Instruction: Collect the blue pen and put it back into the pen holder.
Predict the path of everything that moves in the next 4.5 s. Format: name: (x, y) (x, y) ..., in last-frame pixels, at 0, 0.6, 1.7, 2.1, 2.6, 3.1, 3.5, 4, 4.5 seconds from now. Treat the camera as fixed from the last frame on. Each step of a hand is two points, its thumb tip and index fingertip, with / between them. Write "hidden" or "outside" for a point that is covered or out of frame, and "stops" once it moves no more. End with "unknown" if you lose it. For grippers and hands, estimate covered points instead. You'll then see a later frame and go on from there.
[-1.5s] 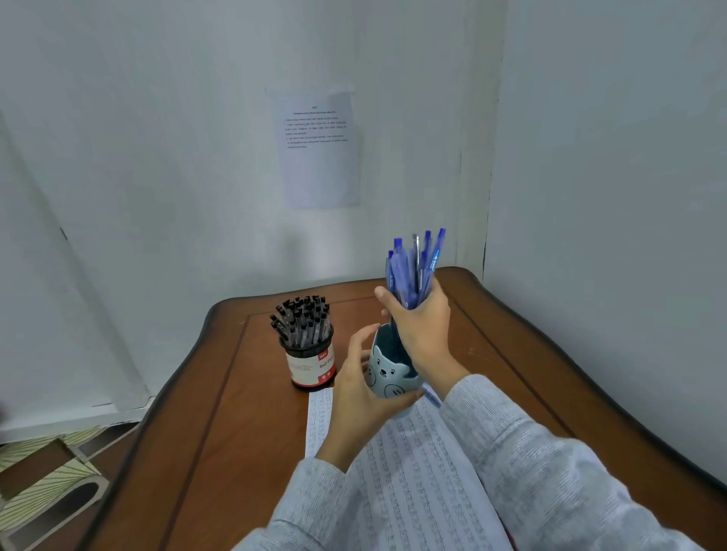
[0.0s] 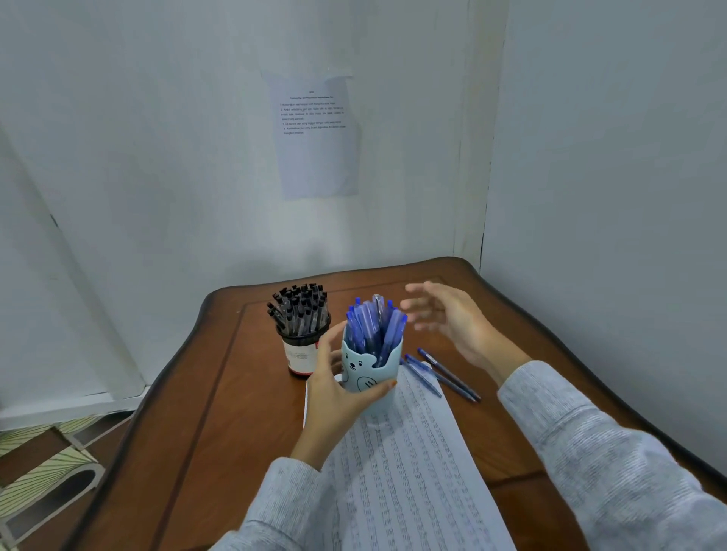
light blue bear pen holder: (371, 366) (362, 375) (387, 375) (385, 371) (383, 368) (386, 363) (380, 361) (423, 346) (420, 336)
large bunch of blue pens: (374, 329) (365, 331) (383, 332) (377, 328) (378, 319) (389, 321) (373, 316) (422, 306) (418, 302)
small bunch of blue pens: (440, 376) (421, 363) (429, 254) (397, 293) (390, 305) hidden hidden hidden hidden
left hand: (395, 387)/(354, 325) (385, 388)/(345, 330) (415, 391)/(372, 331) (418, 389)/(375, 330) (414, 383)/(373, 327) (415, 383)/(372, 326) (406, 372)/(361, 318) (362, 374)/(347, 355) (360, 413)/(327, 377)
right hand: (425, 287)/(405, 292) (419, 374)/(432, 357) (395, 250)/(412, 218) (387, 295)/(410, 247) (343, 331)/(398, 259) (370, 290)/(366, 279) (421, 360)/(402, 298) (408, 365)/(427, 319) (405, 353)/(431, 316)

